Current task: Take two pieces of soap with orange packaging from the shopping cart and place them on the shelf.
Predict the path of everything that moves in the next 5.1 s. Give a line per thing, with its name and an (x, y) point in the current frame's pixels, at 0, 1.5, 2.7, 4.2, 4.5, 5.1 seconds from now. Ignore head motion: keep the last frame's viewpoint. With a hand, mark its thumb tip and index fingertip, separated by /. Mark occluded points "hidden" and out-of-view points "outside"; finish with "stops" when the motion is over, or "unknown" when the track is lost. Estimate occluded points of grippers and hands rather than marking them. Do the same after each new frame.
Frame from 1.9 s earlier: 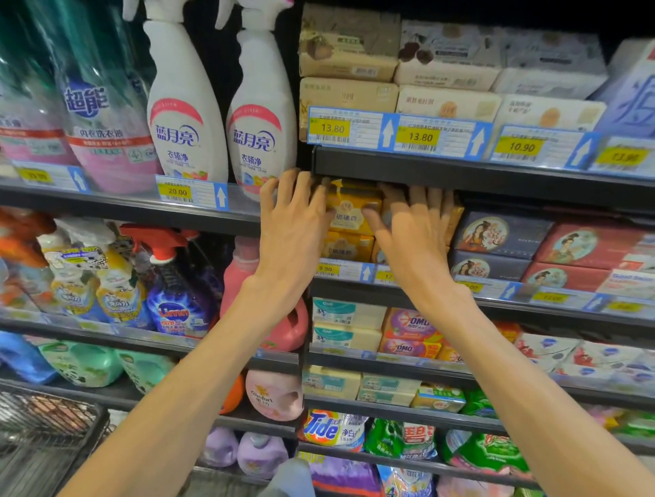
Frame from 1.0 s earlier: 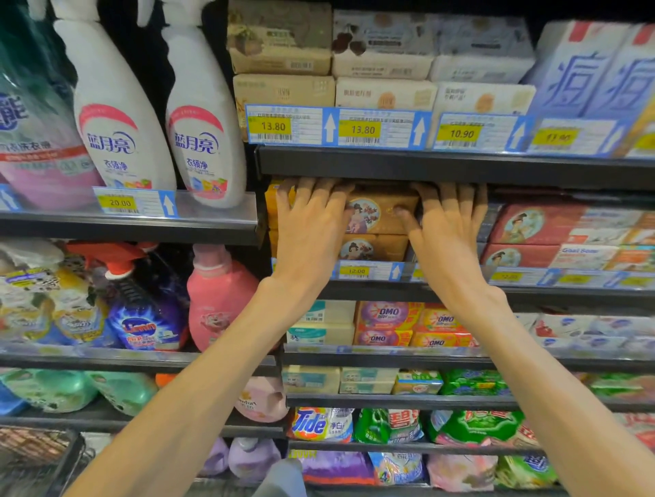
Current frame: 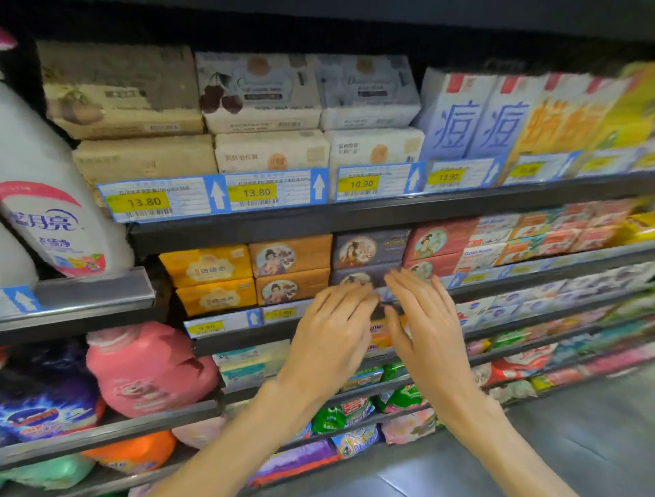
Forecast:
left hand: (363, 317)/(373, 296) (361, 304)/(359, 281) (437, 296)/(431, 271) (335, 246)/(325, 220) (332, 246)/(320, 222) (397, 253)/(391, 226)
right hand: (395, 305)/(391, 280) (397, 298)/(386, 279) (453, 284)/(438, 269) (392, 233)/(398, 210) (394, 235)/(400, 218) (446, 235)/(459, 213)

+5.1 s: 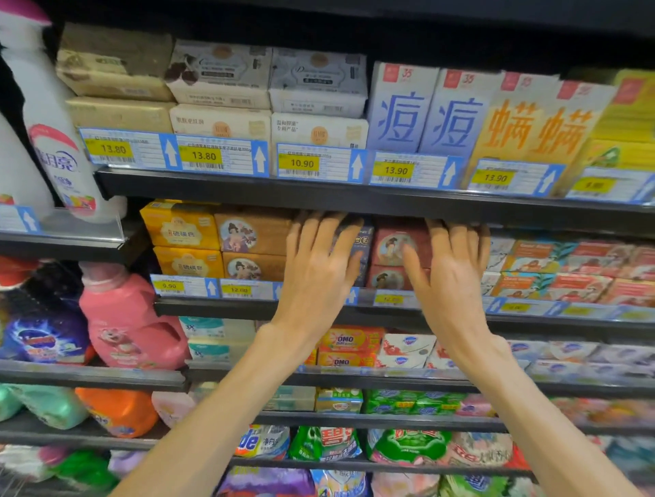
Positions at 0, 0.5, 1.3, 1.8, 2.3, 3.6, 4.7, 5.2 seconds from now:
left hand: (352, 249)/(351, 222) (377, 243)/(371, 211) (423, 292)/(431, 267) (474, 321)/(481, 290) (478, 308)/(471, 286) (450, 248)/(440, 232) (517, 252)/(507, 229) (517, 251)/(507, 232)
right hand: (411, 243)/(433, 224) (447, 240)/(457, 234) (476, 287)/(491, 256) (523, 318)/(524, 300) (535, 304)/(520, 294) (498, 247)/(498, 238) (573, 252)/(578, 246) (562, 255)/(566, 240)

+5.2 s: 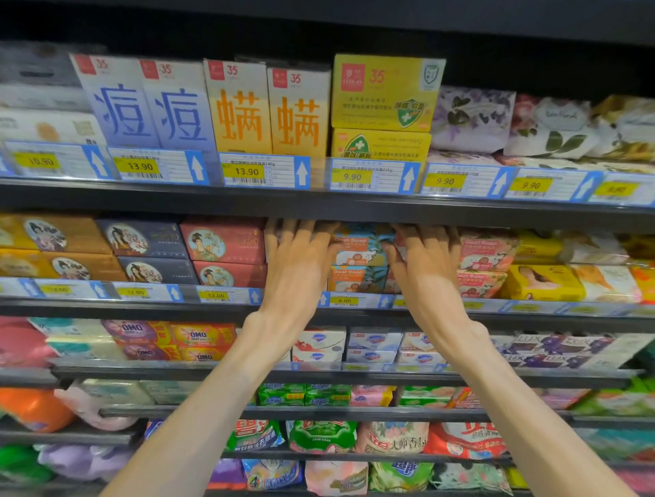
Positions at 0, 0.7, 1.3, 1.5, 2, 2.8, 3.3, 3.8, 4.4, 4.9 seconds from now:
left hand: (334, 244)/(329, 224) (402, 314)/(409, 293) (430, 316)/(423, 286) (431, 315)/(421, 287) (430, 309)/(428, 285) (396, 247)/(378, 238) (396, 248)/(380, 240) (465, 252)/(446, 238) (465, 249)/(438, 248) (463, 256)/(448, 242)
right hand: (388, 246)/(398, 230) (441, 302)/(449, 277) (467, 308)/(469, 292) (469, 309)/(467, 292) (480, 303)/(472, 289) (449, 244)/(453, 234) (452, 246)/(455, 236) (513, 246)/(524, 239) (511, 248)/(516, 238) (514, 254)/(529, 257)

